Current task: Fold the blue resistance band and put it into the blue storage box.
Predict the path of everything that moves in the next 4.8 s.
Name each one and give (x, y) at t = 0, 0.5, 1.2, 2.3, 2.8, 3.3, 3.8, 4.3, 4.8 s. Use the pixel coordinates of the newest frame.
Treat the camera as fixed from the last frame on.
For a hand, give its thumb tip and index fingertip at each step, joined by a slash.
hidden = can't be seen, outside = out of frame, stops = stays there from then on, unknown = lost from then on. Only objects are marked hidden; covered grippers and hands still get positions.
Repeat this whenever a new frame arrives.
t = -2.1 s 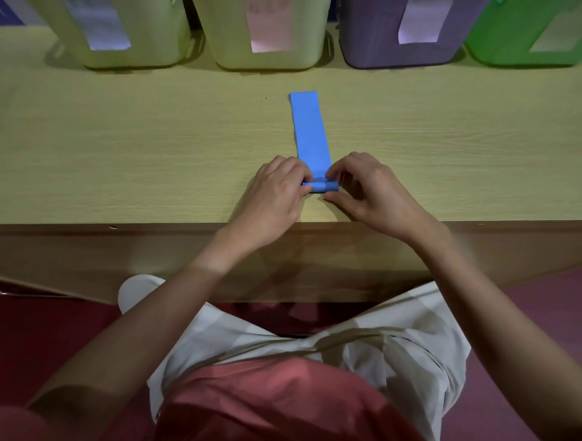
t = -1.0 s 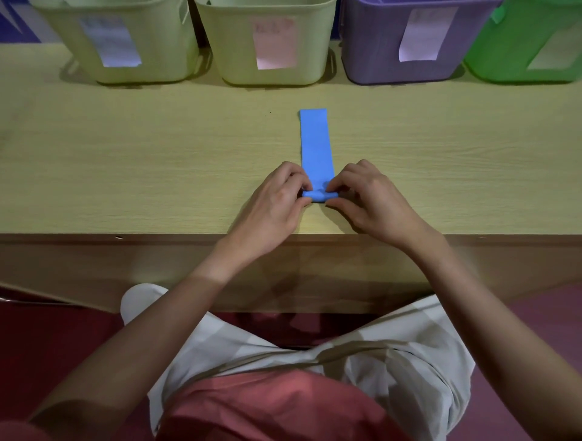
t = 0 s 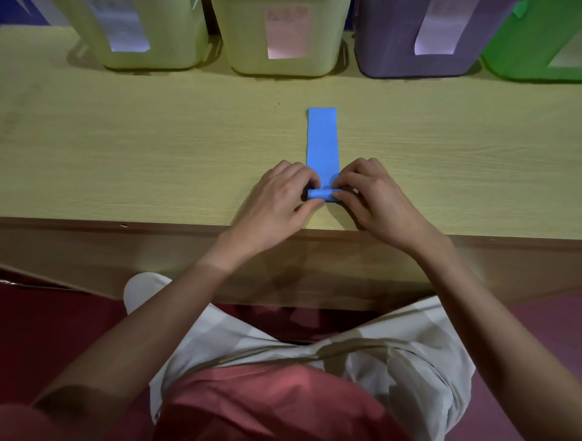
blue resistance band: (323, 157) (323, 155) (323, 160) (322, 177) (325, 180) (327, 185) (327, 184) stops
left hand: (322, 198)/(314, 186) (318, 187)/(311, 183) (314, 190)/(309, 182) (311, 205)/(308, 195) (313, 207)/(306, 201) (314, 211)/(308, 201) (317, 209)/(311, 187) (310, 197)/(309, 188) (313, 194)/(312, 185)
right hand: (336, 190)/(335, 189) (332, 195)/(333, 185) (331, 200)/(331, 184) (334, 212)/(334, 201) (331, 216)/(333, 198) (336, 214)/(336, 205) (336, 212)/(337, 201) (337, 208)/(339, 192) (335, 208)/(339, 188)

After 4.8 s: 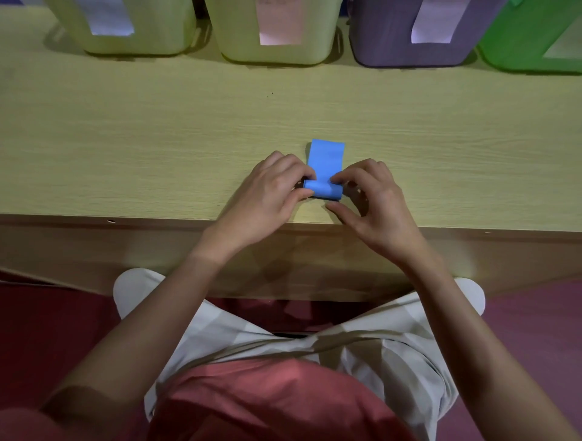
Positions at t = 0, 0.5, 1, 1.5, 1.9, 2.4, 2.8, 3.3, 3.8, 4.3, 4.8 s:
blue resistance band: (325, 173) (325, 170) (326, 165) (326, 161) (329, 156) (329, 150) (330, 145) (329, 121) (261, 110) (185, 62) outside
left hand: (309, 187)/(308, 178) (308, 186)/(308, 173) (312, 186)/(310, 166) (314, 170)/(314, 151) (311, 160)/(313, 151) (313, 156)/(316, 142) (315, 141)/(320, 132) (307, 121)/(304, 123) (262, 123)/(251, 109) (192, 79)/(192, 65) outside
right hand: (331, 201)/(335, 181) (335, 189)/(335, 176) (336, 183)/(335, 171) (342, 176)/(338, 163) (337, 176)/(340, 156) (338, 162)/(338, 145) (330, 159)/(339, 140) (329, 138)/(337, 126) (276, 130)/(273, 109) (203, 74)/(195, 57) outside

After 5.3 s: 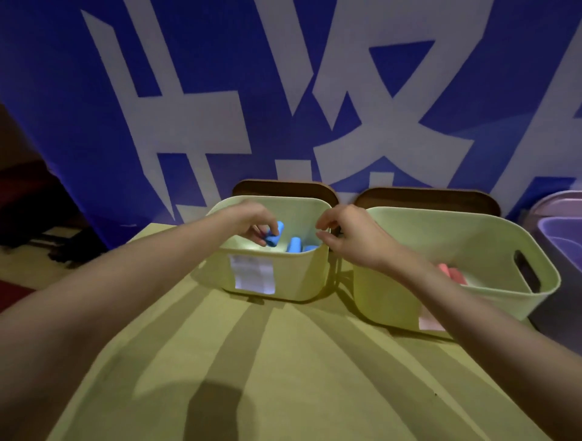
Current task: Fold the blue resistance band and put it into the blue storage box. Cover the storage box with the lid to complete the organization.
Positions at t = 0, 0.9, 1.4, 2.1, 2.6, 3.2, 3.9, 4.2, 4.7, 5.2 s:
blue resistance band: (275, 234) (284, 246) (283, 247) (279, 247) (279, 247) (279, 247) hidden hidden hidden hidden
brown lid: (285, 189) (285, 189) (285, 189) (280, 190) (277, 188) (261, 170) (247, 217) (249, 239) (259, 224) (266, 218)
left hand: (275, 236)/(268, 232) (281, 255)/(275, 254) (282, 253)/(268, 255) (228, 182)/(229, 189) (228, 176)/(232, 174) (199, 136)/(204, 132) (168, 206)/(177, 194) (175, 223)/(182, 226) (188, 218)/(191, 214) (198, 214)/(209, 208)
right hand: (317, 229)/(316, 224) (316, 227)/(316, 221) (318, 225)/(317, 217) (330, 186)/(329, 180) (332, 185)/(327, 180) (318, 153)/(316, 155) (317, 205)/(318, 200) (315, 250)/(321, 242) (314, 221)/(324, 220) (316, 216)/(328, 219)

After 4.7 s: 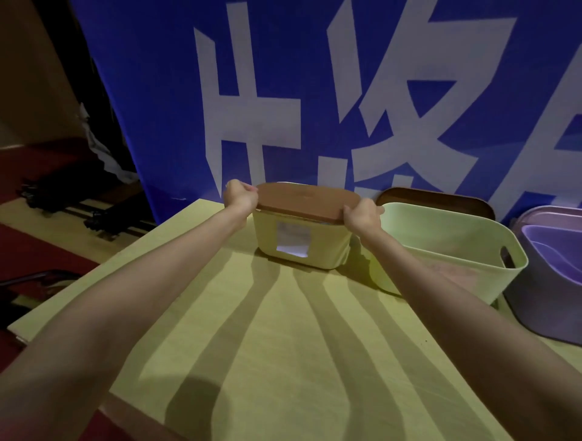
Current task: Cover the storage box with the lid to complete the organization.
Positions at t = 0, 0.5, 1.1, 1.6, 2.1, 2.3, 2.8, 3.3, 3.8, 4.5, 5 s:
brown lid: (436, 199) (436, 199) (436, 199) (436, 199) (436, 199) (436, 199) (436, 199) (436, 200) (437, 199) (448, 193) (445, 225)
left hand: (250, 190)/(251, 189) (257, 189)/(263, 186) (254, 197)/(256, 189) (251, 193)/(251, 194) (253, 189)/(260, 197) (261, 191)/(259, 189) (355, 178)/(355, 171) (389, 187)/(382, 184) (387, 181)/(383, 184) (396, 170)/(396, 169) (389, 209)/(384, 208)
right hand: (348, 203)/(354, 205) (349, 201)/(357, 206) (340, 211)/(355, 208) (336, 208)/(359, 201) (336, 207)/(358, 205) (334, 208)/(354, 205) (458, 200)/(470, 192) (488, 207)/(490, 211) (493, 203)/(497, 208) (510, 206)/(509, 216) (508, 239)/(499, 234)

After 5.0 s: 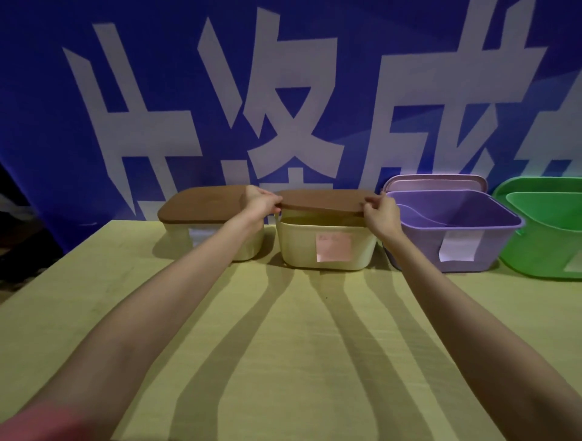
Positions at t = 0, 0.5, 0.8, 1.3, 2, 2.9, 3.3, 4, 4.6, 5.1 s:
light purple lid: (435, 183) (435, 183) (435, 183) (435, 183) (435, 183) (435, 183) (435, 183) (436, 182) (432, 173) (454, 196)
left hand: (280, 197)/(275, 196) (279, 210)/(275, 205) (280, 213)/(279, 208) (299, 225)/(289, 207) (297, 230)/(290, 211) (320, 205)/(309, 182) (391, 172)/(381, 164) (399, 180)/(394, 185) (400, 154)/(398, 155) (419, 201)/(416, 196)
right hand: (367, 204)/(364, 202) (353, 213)/(355, 218) (352, 215)/(356, 219) (353, 221)/(371, 208) (354, 232)/(374, 214) (379, 211)/(388, 197) (474, 194)/(486, 185) (474, 180)/(483, 181) (489, 148)/(490, 148) (512, 194)/(516, 208)

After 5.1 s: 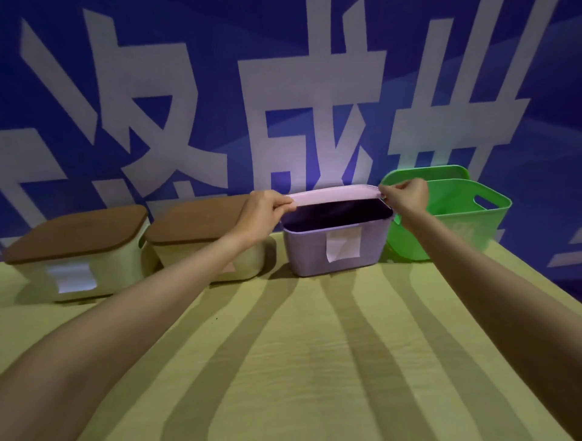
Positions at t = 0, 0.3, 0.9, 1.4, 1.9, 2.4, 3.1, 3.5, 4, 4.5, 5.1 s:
light purple lid: (335, 195) (332, 206) (332, 208) (331, 209) (330, 208) (348, 206) stops
green lid: (426, 174) (426, 174) (426, 174) (426, 174) (426, 174) (426, 174) (426, 174) (423, 173) (429, 174) (442, 165) (451, 191)
left hand: (292, 205)/(291, 199) (296, 229)/(296, 221) (295, 233)/(294, 231) (292, 238)/(292, 237) (290, 233)/(289, 238) (325, 188)/(314, 173) (389, 176)/(378, 170) (394, 173)/(386, 173) (399, 171)/(395, 173) (412, 156)/(408, 157) (420, 206)/(419, 202)
right hand: (379, 188)/(386, 200) (384, 212)/(389, 210) (384, 217)/(383, 221) (382, 218)/(382, 223) (378, 217)/(375, 224) (425, 181)/(431, 178) (463, 166)/(471, 164) (457, 159)/(464, 170) (462, 157)/(462, 178) (490, 140)/(491, 155) (500, 196)/(496, 200)

